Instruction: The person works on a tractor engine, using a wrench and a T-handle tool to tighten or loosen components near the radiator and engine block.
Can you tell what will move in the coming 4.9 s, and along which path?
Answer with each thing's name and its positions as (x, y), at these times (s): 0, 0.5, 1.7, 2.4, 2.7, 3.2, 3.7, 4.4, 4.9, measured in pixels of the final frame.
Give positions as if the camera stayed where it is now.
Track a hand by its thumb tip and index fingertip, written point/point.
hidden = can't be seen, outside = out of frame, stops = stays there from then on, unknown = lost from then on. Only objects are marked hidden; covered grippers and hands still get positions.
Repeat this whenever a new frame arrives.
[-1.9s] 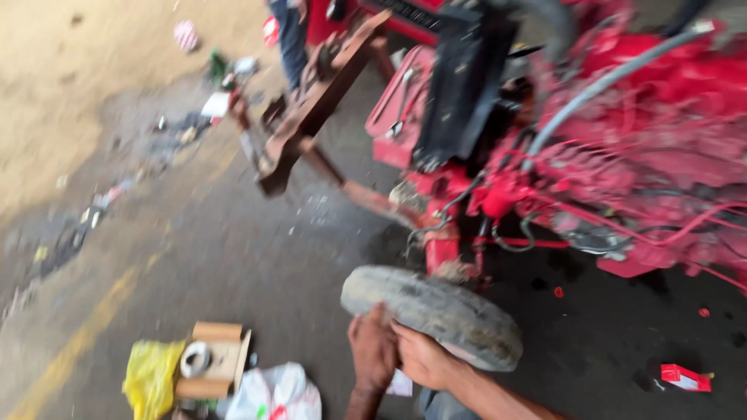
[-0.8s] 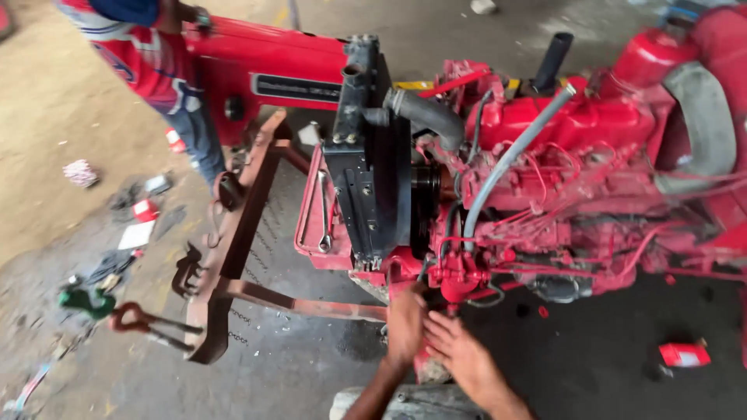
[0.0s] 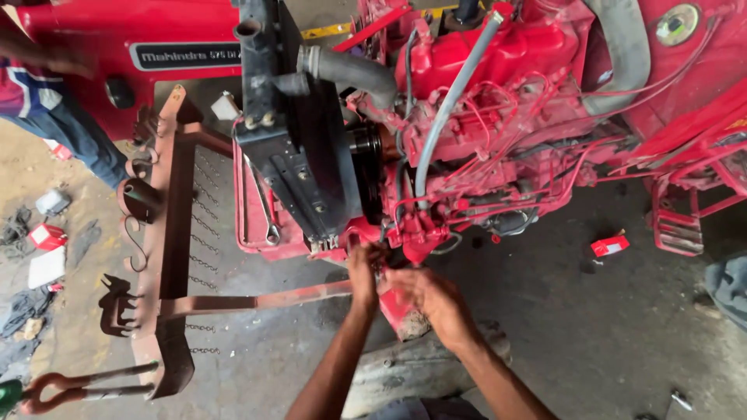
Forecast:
yellow T-handle socket wrench: hidden hidden hidden (655, 102) (621, 111) outside outside outside outside
dark grey rag: hidden hidden hidden hidden hidden hidden (569, 293) outside (490, 418)
clear plastic bag: hidden outside outside outside outside (482, 251) (550, 298) (548, 310) (545, 351)
left hand: (373, 246)/(383, 245) (447, 310)/(451, 282) outside (657, 99)/(663, 95) (619, 136)/(626, 119) outside/(739, 331) outside outside outside
right hand: (421, 277)/(396, 273) (435, 284)/(421, 263) outside outside outside/(731, 134) (493, 249)/(477, 239) (551, 276)/(542, 285) (534, 287)/(521, 286) (488, 388)/(468, 395)

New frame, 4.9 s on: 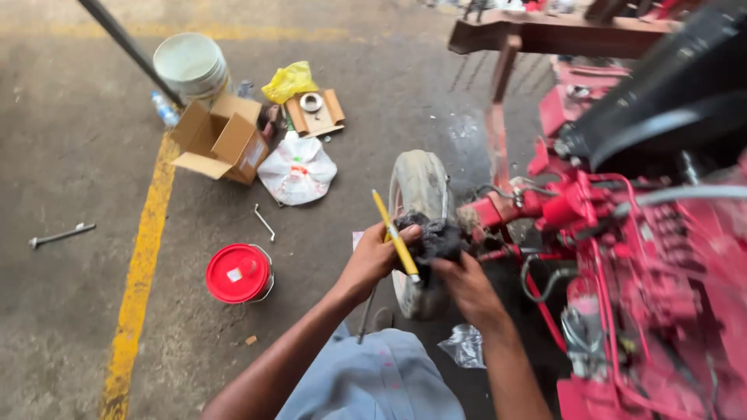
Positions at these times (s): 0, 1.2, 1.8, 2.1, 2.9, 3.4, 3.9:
yellow T-handle socket wrench: (391, 247) outside outside outside outside outside outside
dark grey rag: (432, 241) (429, 13) outside (667, 104) outside outside outside
left hand: (411, 230)/(411, 241) outside outside outside outside outside outside
right hand: (448, 261)/(439, 247) outside/(457, 5) outside outside outside outside outside

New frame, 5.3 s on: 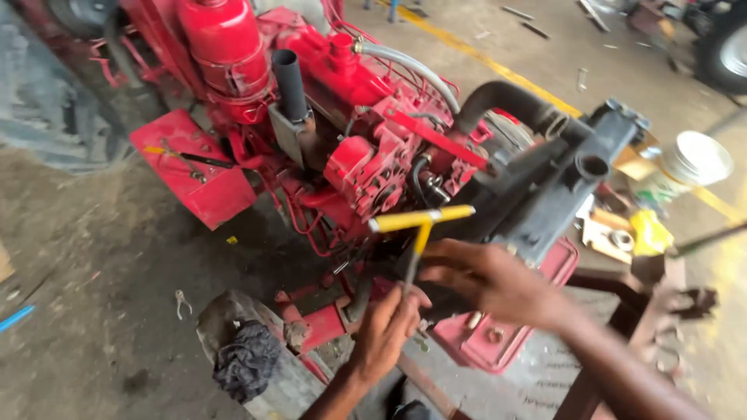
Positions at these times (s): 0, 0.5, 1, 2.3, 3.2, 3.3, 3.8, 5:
yellow T-handle socket wrench: (414, 259) (443, 165) (441, 118) (439, 123) (441, 124) (442, 122) (443, 117) (445, 115)
left hand: (411, 294)/(422, 304) (424, 209)/(444, 209) (411, 217)/(414, 221) (433, 215)/(434, 206) (459, 195)/(461, 181) (450, 202)/(452, 188) (465, 184)/(467, 171) (455, 189)/(457, 175)
right hand: (435, 267)/(422, 249) (463, 153)/(441, 160) (448, 106)/(437, 93) (440, 124)/(433, 116) (443, 124)/(436, 121) (443, 121)/(437, 117) (442, 117)/(435, 114) (447, 115)/(440, 110)

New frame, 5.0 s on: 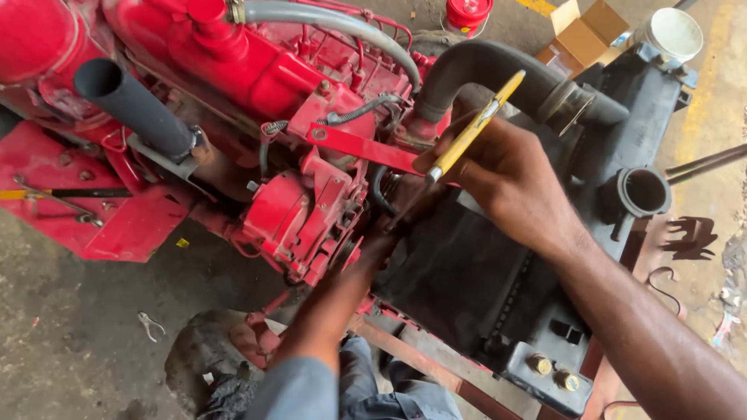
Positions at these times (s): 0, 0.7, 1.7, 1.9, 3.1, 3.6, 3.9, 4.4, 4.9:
left hand: (448, 182)/(448, 161) (455, 181)/(455, 160) (437, 211)/(438, 189) (449, 180)/(449, 160) (425, 205)/(423, 188) (449, 181)/(453, 165) (452, 167)/(457, 147) (408, 231)/(423, 217) (431, 198)/(437, 186)
right hand: (453, 164)/(438, 149) (450, 167)/(437, 145) (458, 166)/(443, 138) (458, 168)/(444, 143) (454, 176)/(442, 160) (448, 184)/(436, 170) (448, 176)/(432, 160) (458, 175)/(433, 149) (455, 167)/(441, 135)

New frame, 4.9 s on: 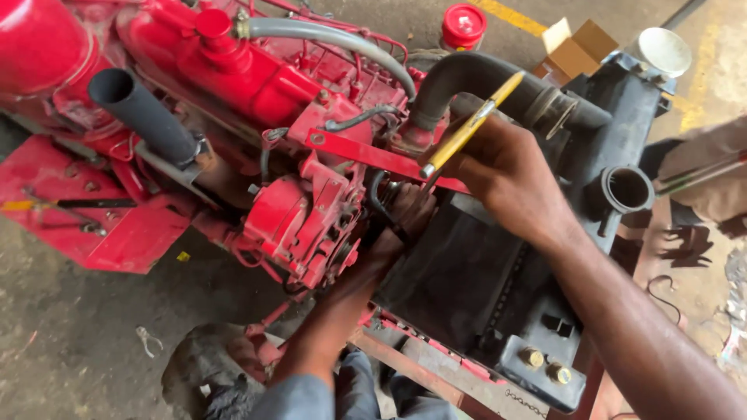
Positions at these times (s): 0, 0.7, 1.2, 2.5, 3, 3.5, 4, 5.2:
yellow T-handle socket wrench: (453, 152) (454, 172) (470, 184) (458, 176) (478, 143) (561, 107) (654, 65) (416, 73)
left hand: (430, 205)/(435, 194) (409, 232)/(406, 216) (403, 226)/(388, 219) (389, 235)/(385, 221) (397, 213)/(390, 204) (403, 215)/(381, 199) (424, 182)/(411, 173) (412, 183)/(385, 159)
right hand: (447, 164)/(433, 136) (458, 174)/(447, 158) (474, 168)/(470, 158) (461, 162)/(454, 151) (483, 134)/(472, 121) (576, 79)/(573, 62) (698, 29)/(708, 6) (412, 47)/(406, 42)

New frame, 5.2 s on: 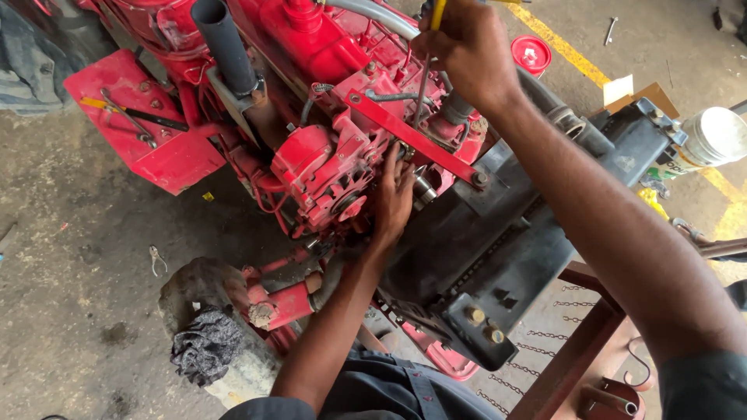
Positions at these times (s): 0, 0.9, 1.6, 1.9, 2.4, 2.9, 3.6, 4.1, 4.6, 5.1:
yellow T-handle socket wrench: (427, 58) (441, 66) (464, 74) (458, 77) (459, 77) (470, 74) (473, 75) (480, 74) (477, 70) (461, 61)
right hand: (429, 36)/(425, 31) (443, 44)/(442, 34) (469, 53)/(465, 46) (462, 59)/(457, 52) (463, 61)/(458, 54) (480, 66)/(472, 53) (479, 61)/(477, 53) (481, 68)/(478, 61) (478, 62)/(476, 53) (459, 67)/(453, 56)

